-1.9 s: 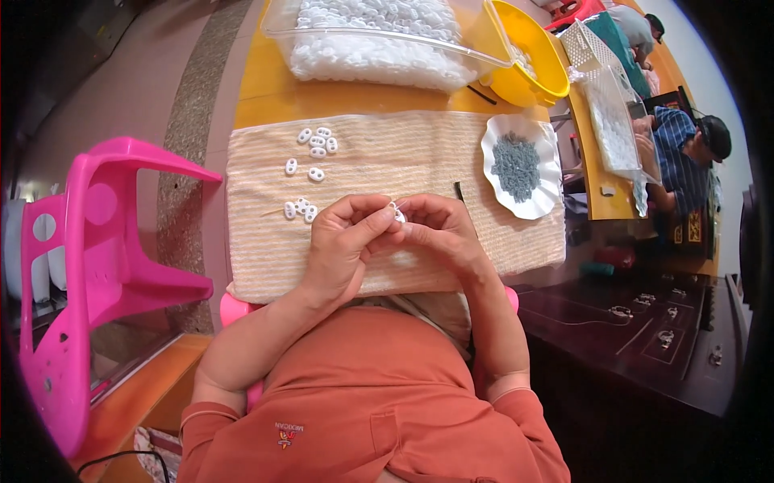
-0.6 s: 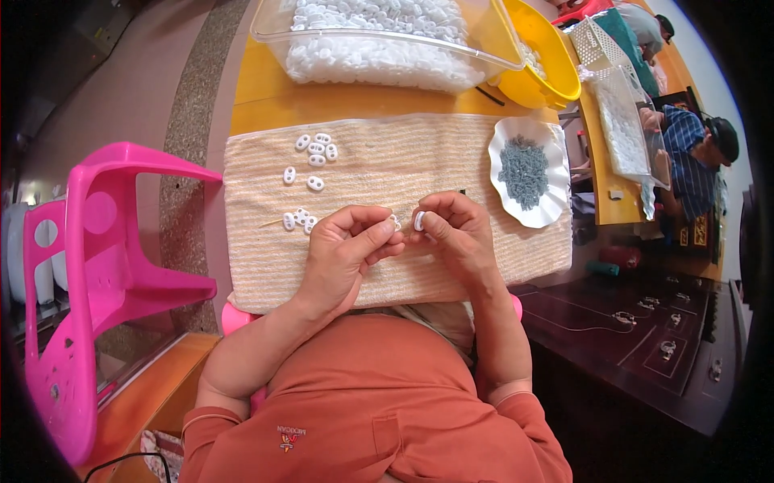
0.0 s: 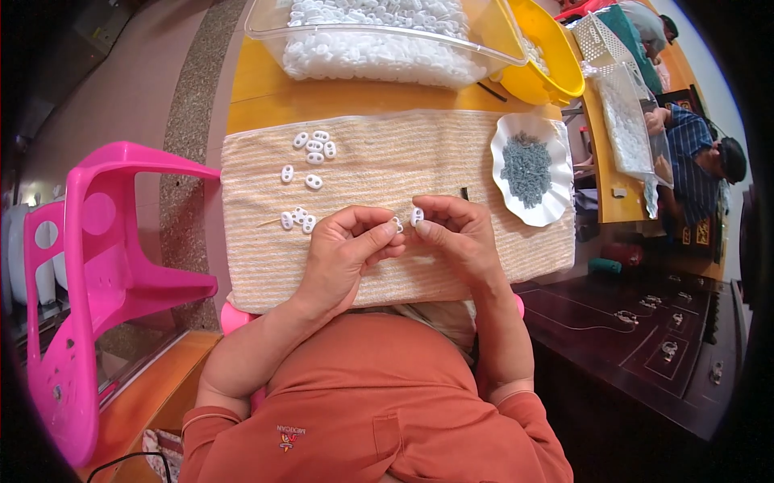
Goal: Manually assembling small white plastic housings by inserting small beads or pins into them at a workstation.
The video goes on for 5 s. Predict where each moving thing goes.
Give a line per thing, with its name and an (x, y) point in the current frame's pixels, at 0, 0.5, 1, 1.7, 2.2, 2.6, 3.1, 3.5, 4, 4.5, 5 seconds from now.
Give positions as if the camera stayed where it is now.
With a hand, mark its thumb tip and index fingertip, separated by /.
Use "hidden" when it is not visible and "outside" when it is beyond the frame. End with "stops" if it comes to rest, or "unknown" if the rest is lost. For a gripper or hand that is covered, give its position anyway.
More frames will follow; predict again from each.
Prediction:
white oval two-hole plastic housing: (417, 216) (416, 218) (416, 218) (415, 220) (414, 222) (412, 224) (411, 226) (411, 228) (412, 229) (415, 232) (416, 239)
left hand: (387, 226)/(390, 216) (388, 227)/(392, 218) (391, 228)/(396, 219) (393, 227)/(397, 222) (395, 228)/(399, 223) (396, 229)/(400, 223) (396, 229)/(400, 224) (396, 232)/(400, 223) (396, 233)/(398, 225) (403, 236)/(404, 227) (406, 244)/(399, 239)

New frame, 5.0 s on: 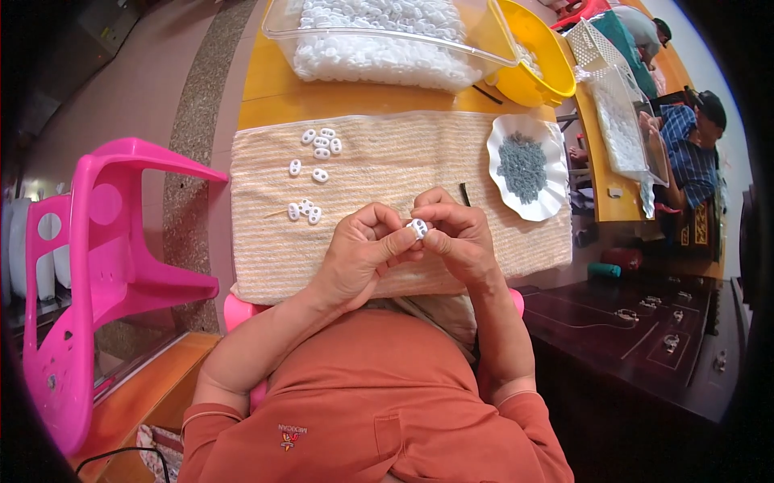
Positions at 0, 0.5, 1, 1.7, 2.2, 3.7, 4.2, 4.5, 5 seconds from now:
white oval two-hole plastic housing: (417, 228) (417, 234) (415, 223) (564, 80) hidden hidden hidden hidden hidden
small white plastic insert: hidden hidden hidden hidden (309, 203) (334, 197) (374, 194) (399, 209) (405, 215)
left hand: (408, 232)/(401, 228) (409, 238)/(402, 238) (406, 225)/(404, 227) (412, 233)/(413, 230) (439, 274)/(436, 267) (439, 284)/(432, 276) (426, 258)/(419, 252) (395, 213)/(391, 199) (399, 222)/(406, 210)
right hand: (428, 239)/(416, 215) (426, 247)/(416, 222) (422, 236)/(412, 215) (561, 84)/(564, 74) (396, 179)/(393, 167) (352, 226)/(347, 217) (377, 196)/(377, 192) (412, 217)/(406, 208) (414, 226)/(408, 212)

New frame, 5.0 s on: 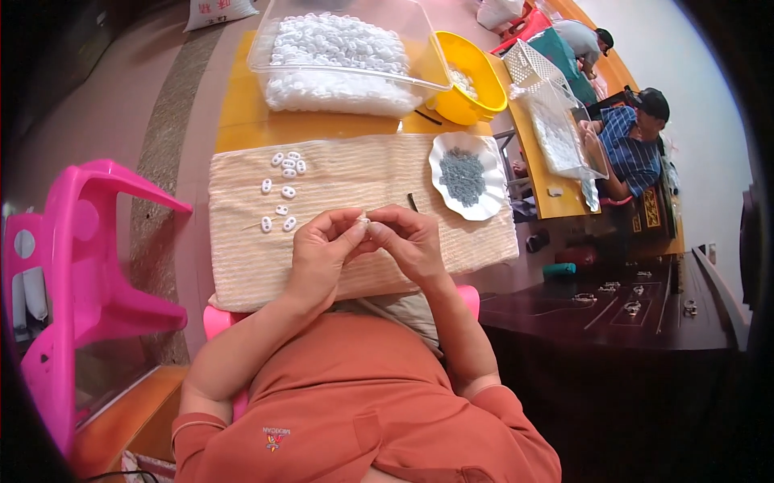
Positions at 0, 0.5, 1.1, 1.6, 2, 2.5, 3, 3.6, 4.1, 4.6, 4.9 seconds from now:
small white plastic insert: (364, 219) (363, 221) (365, 224) (365, 225) (364, 226) (364, 227) (367, 228) (368, 231) stops
right hand: (372, 228)/(366, 218) (373, 239)/(371, 224) (442, 199)/(451, 183) (439, 196)/(446, 182) (437, 194)/(444, 185) (437, 189)/(441, 185) (442, 189)/(444, 185) (454, 188)/(457, 186) (452, 189)/(457, 189) (439, 187)/(444, 180) (439, 188)/(441, 185)

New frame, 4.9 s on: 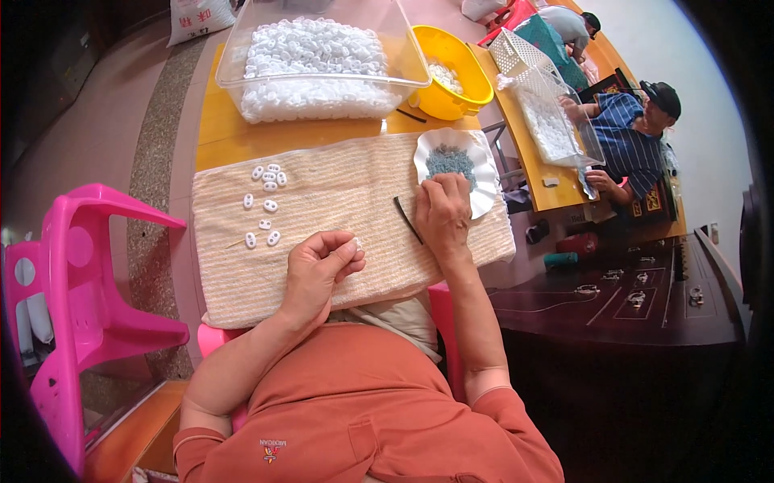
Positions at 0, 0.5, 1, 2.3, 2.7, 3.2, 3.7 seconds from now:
tiny gray bead: hidden hidden (446, 183) (363, 245) stops
right hand: (426, 189)/(428, 185) (434, 187)/(434, 185) (444, 189)/(446, 185) (369, 240)/(364, 238) (369, 239)/(364, 240) stops

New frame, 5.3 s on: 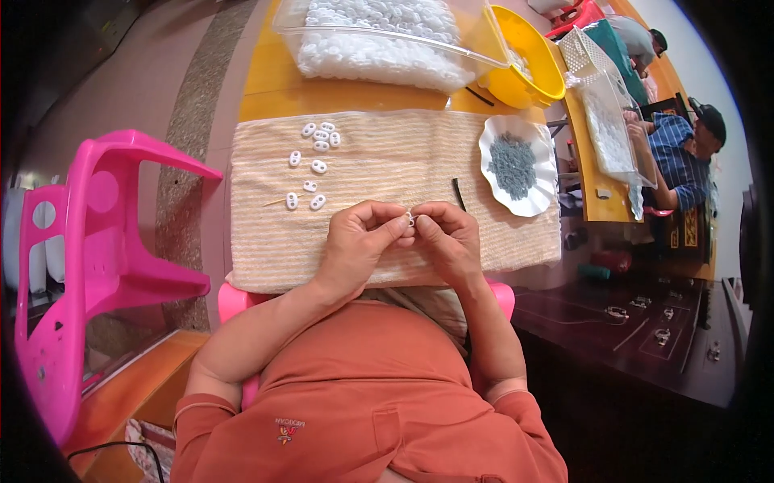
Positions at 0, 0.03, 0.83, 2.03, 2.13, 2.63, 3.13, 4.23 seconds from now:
small white plastic insert: (410, 219) (410, 220) (437, 243) (412, 218) (403, 209) (396, 202) (392, 200) hidden
white oval two-hole plastic housing: (318, 202) (318, 202) (318, 202) (396, 187) (403, 192) (406, 206) (403, 204) (409, 213)
left hand: (402, 219)/(407, 213) (404, 220)/(408, 214) (428, 248)/(432, 238) (403, 226)/(407, 215) (391, 215)/(396, 204) (383, 204)/(387, 196) (382, 204)/(384, 194) unknown
right hand: (421, 220)/(413, 211) (421, 220)/(414, 212) (434, 211)/(428, 207) (404, 190)/(398, 176) (413, 198)/(406, 180) (413, 215)/(403, 195) (410, 214)/(406, 200) (417, 217)/(414, 205)

